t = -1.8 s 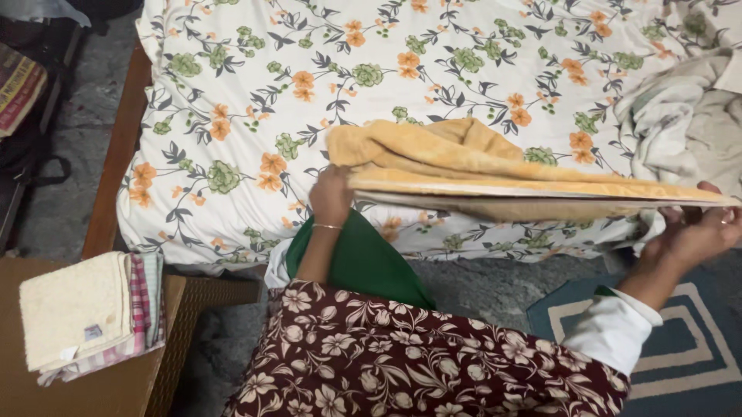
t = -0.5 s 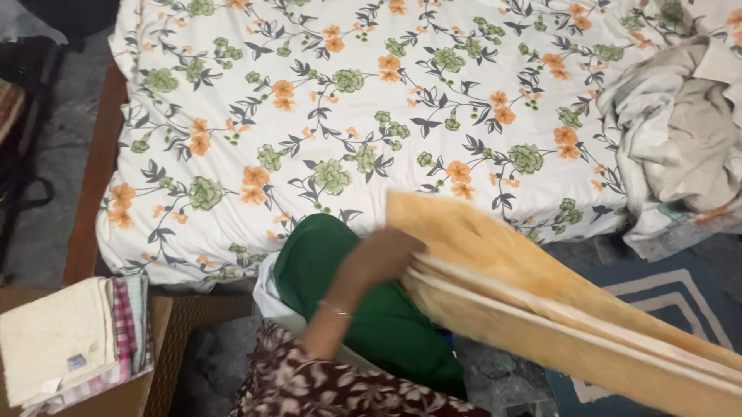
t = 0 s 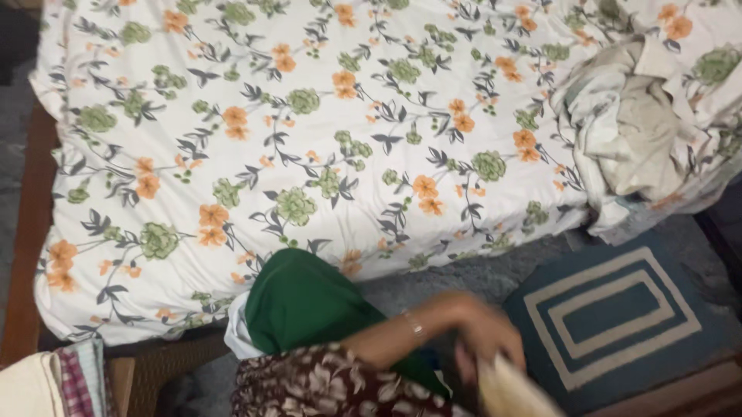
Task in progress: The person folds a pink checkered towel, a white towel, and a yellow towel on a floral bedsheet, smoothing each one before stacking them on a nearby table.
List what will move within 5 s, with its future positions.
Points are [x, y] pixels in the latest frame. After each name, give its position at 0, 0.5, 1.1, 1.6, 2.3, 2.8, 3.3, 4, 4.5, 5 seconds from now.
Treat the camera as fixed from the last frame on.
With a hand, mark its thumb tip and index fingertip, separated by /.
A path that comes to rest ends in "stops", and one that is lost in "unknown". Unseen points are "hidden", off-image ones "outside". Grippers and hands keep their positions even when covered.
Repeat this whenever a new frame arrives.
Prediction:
yellow towel: [516, 394] [410, 4] [270, 130] [276, 148] [264, 144] [259, 153] [256, 150] [265, 148] [264, 150] [270, 165]
left hand: [479, 369]/[497, 372] [174, 21]/[176, 11] [203, 257]/[201, 250] [229, 300]/[230, 295] [187, 254]/[194, 253] [200, 279]/[212, 271] [195, 291]/[200, 280] [204, 297]/[197, 282] [197, 302]/[195, 286] [182, 317]/[179, 308]

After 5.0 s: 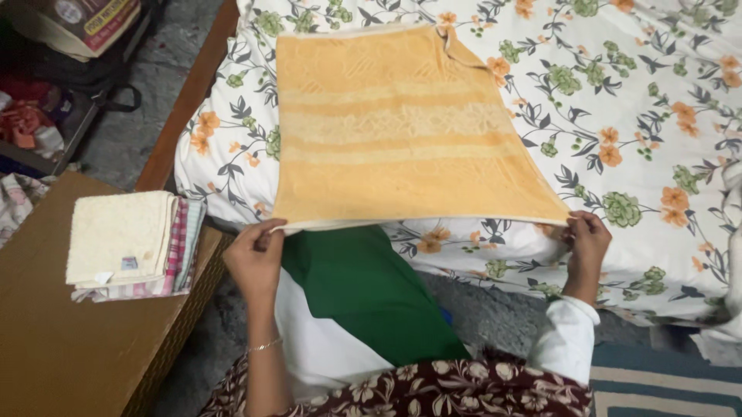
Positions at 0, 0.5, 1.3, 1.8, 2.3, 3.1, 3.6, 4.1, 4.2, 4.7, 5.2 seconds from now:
yellow towel: [400, 127] [400, 150] [402, 164] [399, 176] [396, 171] [402, 160] [400, 164] [397, 172] [398, 177] [400, 178] [392, 174]
left hand: [276, 230]/[277, 220] [278, 249]/[279, 249] [446, 159]/[438, 139] [444, 164]/[434, 142] [439, 170]/[432, 145] [438, 173]/[430, 169] [436, 177]/[428, 181] [437, 174]/[433, 160] [438, 173]/[434, 147] stops
right hand: [573, 217]/[573, 213] [560, 251]/[558, 245] [442, 185]/[449, 166] [451, 112]/[462, 99] [459, 99]/[466, 85] [429, 143]/[410, 132] [423, 133]/[416, 123] [418, 116]/[429, 101] [460, 103]/[469, 96] [479, 86]/[490, 87] [511, 110]/[504, 123]

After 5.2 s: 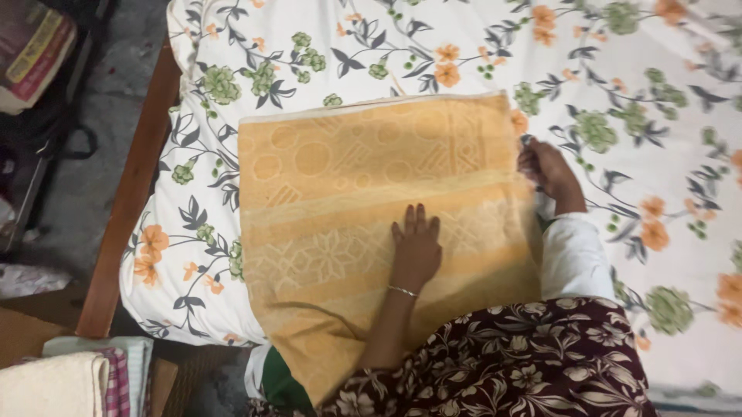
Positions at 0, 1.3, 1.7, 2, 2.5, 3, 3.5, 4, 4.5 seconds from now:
yellow towel: [388, 237] [386, 226] [386, 219] [382, 220] [393, 225] [400, 237] [399, 279] [420, 414] [402, 274]
left hand: [439, 248]/[435, 218] [373, 316]/[372, 293] [381, 304]/[385, 271] [382, 306]/[385, 270] [374, 309]/[374, 278] [315, 387]/[274, 358] outside/[257, 399] outside [200, 265]/[209, 239]
right hand: [534, 140]/[525, 156] [540, 246]/[547, 245] [534, 223]/[540, 224] [539, 220]/[545, 222] [572, 247]/[563, 252] [561, 314]/[567, 319] [637, 342]/[647, 330] outside [604, 193]/[620, 166]

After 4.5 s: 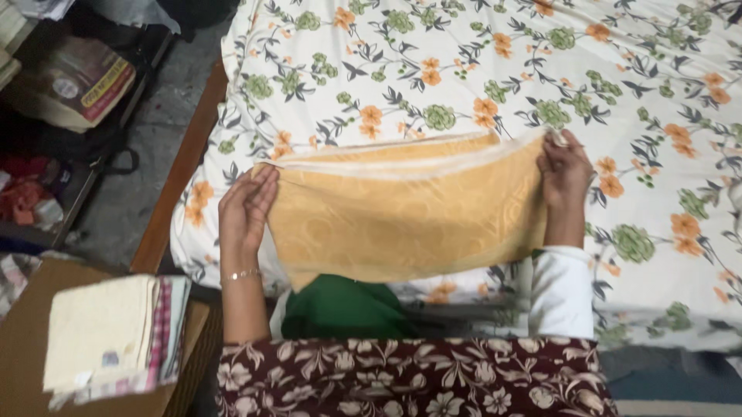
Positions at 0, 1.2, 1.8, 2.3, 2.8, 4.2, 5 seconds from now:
yellow towel: [406, 208] [393, 195] [399, 195] [398, 201] [450, 186] [465, 183] [459, 185]
left hand: [253, 183]/[259, 171] [252, 188]/[242, 163] [293, 256]/[285, 251] [294, 254]/[282, 247] [410, 179]/[397, 156] [418, 240]/[428, 223] [420, 246]/[426, 226]
right hand: [554, 149]/[564, 131] [503, 203]/[509, 180] [395, 251]/[400, 223] [481, 228]/[493, 206] [516, 228]/[530, 213] [527, 215]/[533, 214] [535, 206]/[542, 214]

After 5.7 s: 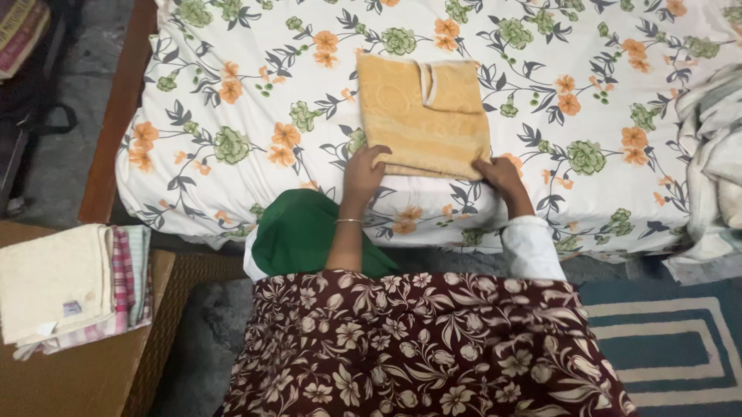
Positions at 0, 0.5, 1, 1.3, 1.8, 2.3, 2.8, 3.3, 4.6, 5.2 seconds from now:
yellow towel: [423, 116] [418, 145] [418, 142] [418, 142] [418, 142] [418, 142] [427, 143] stops
left hand: [379, 167]/[384, 155] [377, 196]/[370, 191] [406, 199]/[398, 156] [406, 205]/[398, 156] [407, 206]/[401, 155] [406, 177]/[396, 143] [378, 180]/[357, 155] [380, 201]/[366, 155] [394, 177]/[393, 162] [405, 182]/[403, 151]
right hand: [477, 161]/[484, 171] [471, 191]/[491, 182] [407, 159]/[426, 133] [438, 130]/[457, 111] [444, 128]/[466, 108] [472, 149]/[500, 133] [474, 188]/[488, 175] [481, 200]/[484, 178] [457, 190]/[469, 165] [408, 188]/[422, 160]

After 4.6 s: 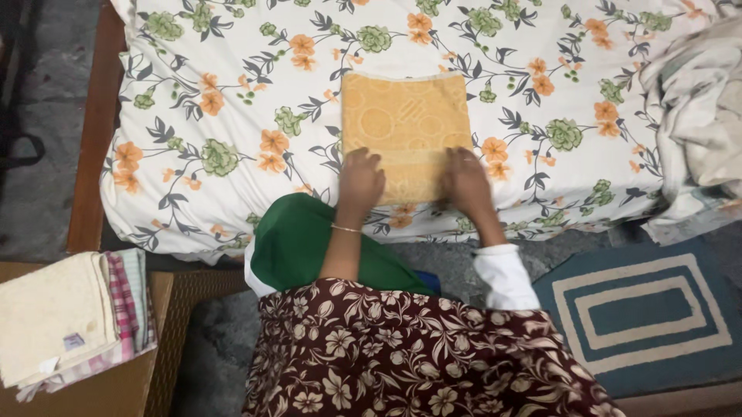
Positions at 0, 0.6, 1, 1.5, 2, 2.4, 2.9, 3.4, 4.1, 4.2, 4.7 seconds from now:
left hand: [381, 172]/[378, 158] [392, 175]/[386, 146] [398, 164]/[396, 141] [375, 152]/[374, 135] [388, 147]/[386, 141] [344, 136]/[343, 136] [391, 154]/[383, 135] [342, 131]/[324, 125] [352, 110]/[352, 113] [353, 111]/[352, 114] [363, 112]/[357, 99]
right hand: [444, 177]/[452, 151] [396, 181]/[406, 152] [398, 183]/[407, 152] [393, 177]/[407, 152] [394, 178]/[407, 153] [393, 175]/[407, 149] [408, 151]/[420, 129] [456, 135]/[455, 140] [448, 112]/[442, 117] [451, 112]/[442, 115] [446, 118]/[443, 111]

